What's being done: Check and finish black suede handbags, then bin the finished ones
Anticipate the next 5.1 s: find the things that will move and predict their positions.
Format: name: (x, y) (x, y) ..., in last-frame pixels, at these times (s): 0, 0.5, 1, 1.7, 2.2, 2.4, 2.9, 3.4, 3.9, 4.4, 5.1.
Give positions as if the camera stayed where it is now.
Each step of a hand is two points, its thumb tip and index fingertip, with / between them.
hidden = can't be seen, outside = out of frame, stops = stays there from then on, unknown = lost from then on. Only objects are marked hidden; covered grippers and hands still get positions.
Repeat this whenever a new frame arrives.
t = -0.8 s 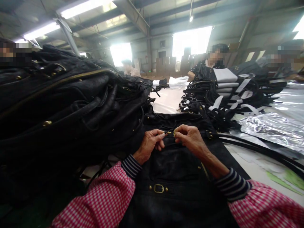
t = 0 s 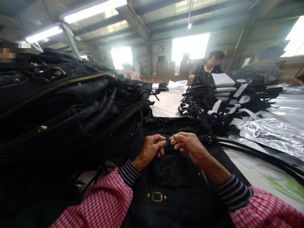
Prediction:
black suede handbag: (174, 186) (177, 162) (175, 185) stops
right hand: (174, 137)/(172, 139) (175, 137)/(175, 140) (173, 131)/(172, 139) (172, 138)/(168, 135) (172, 138)/(167, 140) (172, 141)/(165, 139) (171, 142)/(167, 141) (172, 144)/(171, 144) (173, 144)/(170, 145) (173, 146)/(165, 140) (171, 142)/(167, 140)

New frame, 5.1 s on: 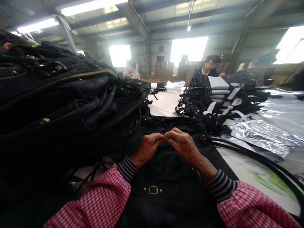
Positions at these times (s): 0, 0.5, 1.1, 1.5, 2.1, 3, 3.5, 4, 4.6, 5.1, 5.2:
black suede handbag: (170, 180) (170, 180) (171, 179) (170, 180) (171, 179) (173, 183) (173, 183) (173, 183) (172, 181) (176, 177) (177, 177)
small yellow protective film scrap: (165, 138) (166, 139) (172, 134) (171, 135) (185, 126) hidden hidden hidden hidden hidden hidden
left hand: (164, 141)/(168, 140) (165, 140)/(166, 141) (172, 138)/(174, 138) (171, 138)/(172, 137) (169, 129)/(169, 133) unknown
right hand: (168, 140)/(164, 138) (168, 139)/(167, 142) (175, 137)/(173, 139) (171, 138)/(172, 140) (184, 127)/(186, 129) unknown

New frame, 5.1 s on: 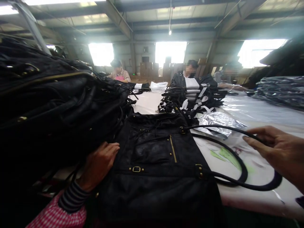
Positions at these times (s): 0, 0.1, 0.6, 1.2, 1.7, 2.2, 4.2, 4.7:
left hand: (117, 151)/(121, 149) (117, 153)/(121, 150) (103, 160)/(107, 152) (146, 150)/(141, 151) (169, 115)/(167, 117) (186, 115)/(180, 116) (171, 104)/(171, 109) unknown
right hand: (239, 137)/(243, 133) (234, 129)/(235, 122) (196, 133)/(195, 132) (191, 143)/(191, 134) (190, 142)/(192, 134) (190, 146)/(185, 135) (187, 120)/(182, 115) (189, 114)/(187, 113)

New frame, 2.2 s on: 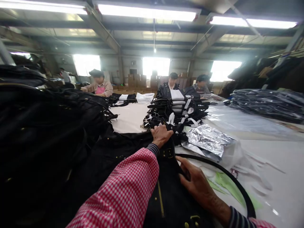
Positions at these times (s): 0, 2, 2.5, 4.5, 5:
left hand: (173, 131)/(167, 133) (156, 119)/(157, 125) unknown
right hand: (181, 176)/(174, 159) (175, 138)/(169, 132) (176, 131)/(174, 129) outside outside

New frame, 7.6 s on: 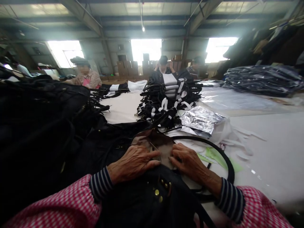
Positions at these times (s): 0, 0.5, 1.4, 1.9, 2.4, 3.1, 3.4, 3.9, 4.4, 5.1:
black suede handbag: (143, 189) (146, 184) (142, 178) (137, 190) (141, 180) (143, 177) (141, 175) (141, 177) (140, 188) (143, 187)
small green paper square: hidden hidden hidden hidden hidden hidden hidden hidden (237, 163) (246, 167)
left hand: (158, 163)/(160, 155) (159, 156)/(155, 159) (156, 148)/(157, 150) (154, 144)/(144, 147) (155, 143)/(156, 142) (154, 141)/(154, 145) (152, 138)/(153, 142) (155, 139)/(153, 141) (153, 139)/(151, 140) (161, 150)/(156, 155)
right hand: (171, 157)/(176, 162) (159, 145)/(159, 143) (158, 144)/(157, 142) (161, 142)/(158, 142) (159, 143)/(158, 144) (214, 137)/(212, 139) (242, 159)/(238, 159) (237, 160)/(235, 160) (248, 172)/(239, 177) (251, 168)/(249, 170)

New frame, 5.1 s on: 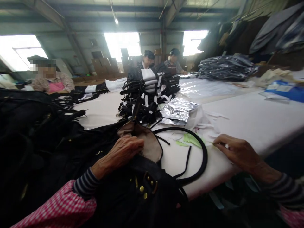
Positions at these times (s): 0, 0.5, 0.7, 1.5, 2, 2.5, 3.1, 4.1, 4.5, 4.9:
black suede handbag: (126, 185) (126, 178) (122, 186) (125, 185) (125, 188) (122, 187) (124, 183) (125, 185) (124, 188) (125, 188)
small green paper square: (214, 144) (216, 140) (193, 133) (144, 138) (144, 139) (144, 139) (144, 138) (145, 139) (142, 144) hidden
left hand: (142, 146)/(138, 151) (137, 157)/(137, 154) (126, 170)/(134, 157) (128, 154)/(139, 149) (134, 153)/(141, 150) (134, 152)/(140, 151) (128, 150)/(139, 150) (129, 151)/(139, 152) (134, 154)/(137, 155) (136, 154)/(136, 154)
right hand: (216, 144)/(216, 146) (215, 139)/(222, 146) (190, 135)/(197, 141) (145, 139)/(145, 136) (145, 139)/(145, 136) (145, 140)/(144, 136) (145, 140)/(143, 136) (144, 141)/(143, 137) (143, 145)/(144, 145) (139, 145)/(140, 147)

